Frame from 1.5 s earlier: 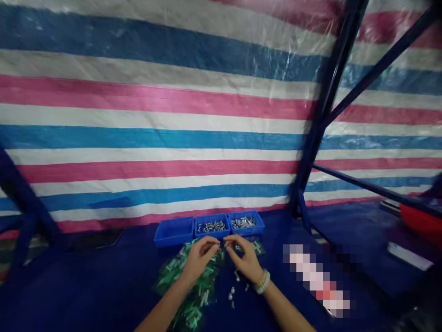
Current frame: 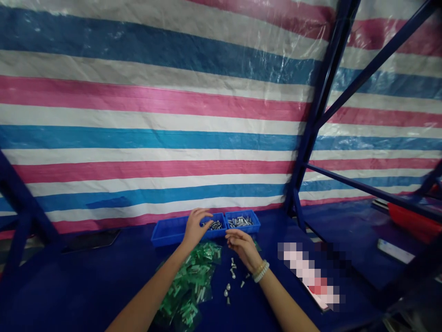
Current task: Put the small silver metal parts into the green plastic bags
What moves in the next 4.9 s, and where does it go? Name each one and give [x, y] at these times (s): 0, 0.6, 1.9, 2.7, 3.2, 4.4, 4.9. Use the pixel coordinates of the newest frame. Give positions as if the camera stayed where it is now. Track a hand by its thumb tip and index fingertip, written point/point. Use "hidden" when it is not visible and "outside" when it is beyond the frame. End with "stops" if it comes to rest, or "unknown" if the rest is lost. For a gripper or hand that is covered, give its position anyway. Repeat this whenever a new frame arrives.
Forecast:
left hand: [213, 221]/[214, 219] [232, 276]/[236, 271] [217, 249]/[216, 246] [216, 250]/[220, 248] [224, 246]/[227, 241] [222, 255]/[228, 254] [213, 256]/[218, 251]
right hand: [230, 240]/[228, 233] [233, 237]/[231, 232] [221, 250]/[218, 250] [218, 254]/[215, 253] [236, 234]/[232, 231] [253, 276]/[243, 275] [234, 256]/[232, 254]

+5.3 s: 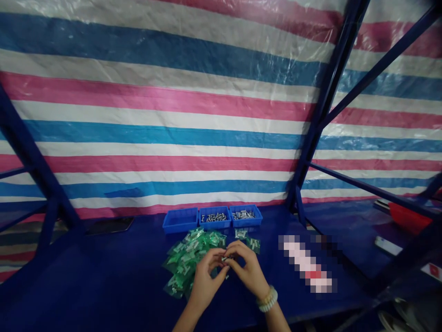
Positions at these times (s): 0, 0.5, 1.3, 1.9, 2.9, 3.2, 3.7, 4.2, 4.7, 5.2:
small silver metal part: [224, 260] [223, 249] hidden hidden hidden hidden hidden hidden hidden hidden
small silver metal part: [230, 277] [230, 277] [225, 268] [224, 258] hidden hidden hidden hidden hidden hidden
small silver metal part: hidden hidden hidden hidden hidden hidden [222, 232] [224, 243] [226, 240] [223, 220]
left hand: [227, 265]/[226, 253] [222, 247]/[223, 249] [221, 270]/[224, 262] [223, 263]/[220, 256] [224, 257]/[224, 253] [221, 263]/[226, 261] [220, 237]/[222, 232] [223, 245]/[225, 232] [225, 242]/[225, 243] [220, 221]/[223, 222]
right hand: [226, 259]/[224, 260] [229, 253]/[224, 261] [232, 272]/[226, 273] [228, 260]/[224, 259] [241, 259]/[237, 257] [239, 248]/[235, 248] [227, 236]/[223, 231] [226, 242]/[223, 244] [228, 238]/[227, 243] [232, 235]/[227, 229]

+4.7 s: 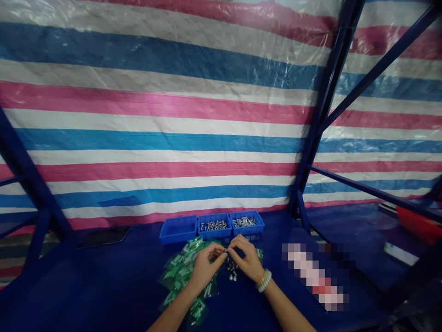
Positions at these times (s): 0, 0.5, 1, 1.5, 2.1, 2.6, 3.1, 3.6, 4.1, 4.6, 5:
small silver metal part: [227, 251] [224, 228] hidden hidden hidden hidden hidden hidden hidden hidden hidden
left hand: [226, 253]/[226, 253] [220, 229]/[224, 230] [227, 258]/[230, 256] [233, 274]/[234, 276] [232, 269]/[236, 272] [224, 255]/[229, 255] [224, 256]/[221, 253] [226, 259]/[222, 253] [223, 257]/[225, 254] [214, 226]/[217, 219] [213, 243]/[220, 240]
right hand: [229, 248]/[229, 254] [234, 245]/[227, 238] [245, 236]/[240, 236] [248, 235]/[242, 234] [268, 234]/[273, 226] [243, 239]/[237, 233] [228, 253]/[223, 252] [228, 253]/[225, 254] [224, 255]/[219, 261] [239, 237]/[233, 235] [230, 259]/[231, 260]

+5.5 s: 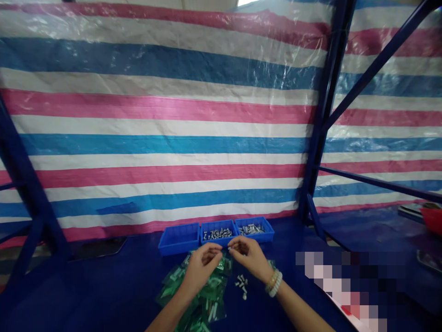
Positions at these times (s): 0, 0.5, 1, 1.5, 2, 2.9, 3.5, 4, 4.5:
small silver metal part: hidden hidden hidden hidden [235, 266] [230, 250] hidden hidden hidden
small silver metal part: hidden hidden hidden hidden hidden hidden hidden [241, 275] [226, 249]
left hand: [222, 254]/[222, 251] [225, 256]/[223, 256] [226, 258]/[224, 256] [229, 260]/[235, 257] [232, 266]/[234, 266] [230, 255]/[227, 251] [226, 232]/[230, 227] [238, 274]/[243, 273] [224, 251]/[225, 246]
right hand: [230, 250]/[227, 248] [229, 256]/[225, 255] [227, 254]/[225, 262] [244, 238]/[237, 239] [242, 243]/[235, 241] [234, 248]/[231, 252] [246, 242]/[237, 236] [248, 239]/[240, 236] [231, 255]/[225, 251]

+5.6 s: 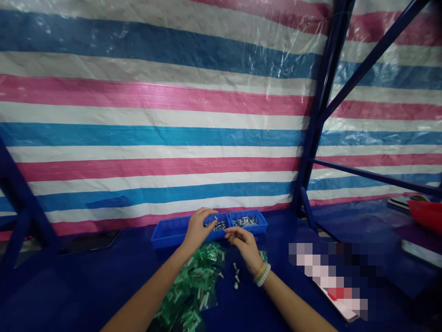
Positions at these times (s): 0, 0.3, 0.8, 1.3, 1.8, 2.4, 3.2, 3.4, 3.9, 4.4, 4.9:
small silver metal part: [221, 275] [221, 275] [219, 247] [218, 246] [216, 240] hidden hidden hidden hidden hidden hidden
left hand: [215, 221]/[219, 215] [221, 271]/[223, 268] [218, 249]/[219, 247] [219, 252]/[217, 245] [215, 239]/[217, 237] [236, 269]/[238, 267] [215, 252]/[213, 250] [216, 256]/[213, 248] [213, 246]/[215, 243] [234, 268]/[236, 264] [234, 266]/[240, 264]
right hand: [231, 239]/[225, 232] [235, 234]/[230, 229] [228, 242]/[221, 234] [222, 244]/[219, 245] [226, 255]/[216, 252] [240, 231]/[234, 228] [219, 250]/[215, 252] [220, 249]/[216, 250] [217, 254]/[212, 254] [240, 230]/[235, 227] [239, 231]/[234, 228]

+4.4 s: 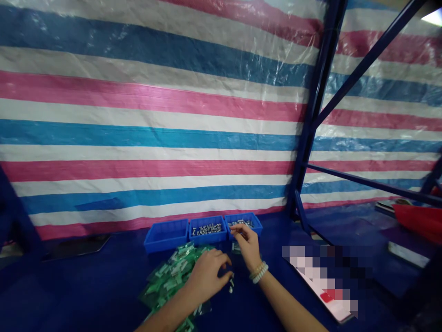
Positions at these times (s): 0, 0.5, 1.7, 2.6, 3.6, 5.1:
small silver metal part: hidden [233, 264] [216, 245] hidden hidden hidden
small silver metal part: hidden hidden [228, 279] [225, 269] [216, 247] hidden
small silver metal part: hidden hidden [229, 286] [229, 286] [229, 286] [211, 248]
left hand: [229, 272]/[231, 267] [229, 269]/[235, 267] [214, 245]/[213, 245] [223, 269]/[227, 269] [218, 252]/[214, 249] [211, 251]/[212, 241]
right hand: [235, 232]/[230, 230] [235, 234]/[229, 230] [217, 252]/[212, 252] [231, 233]/[227, 230] [218, 245]/[217, 248] [219, 248]/[213, 244]

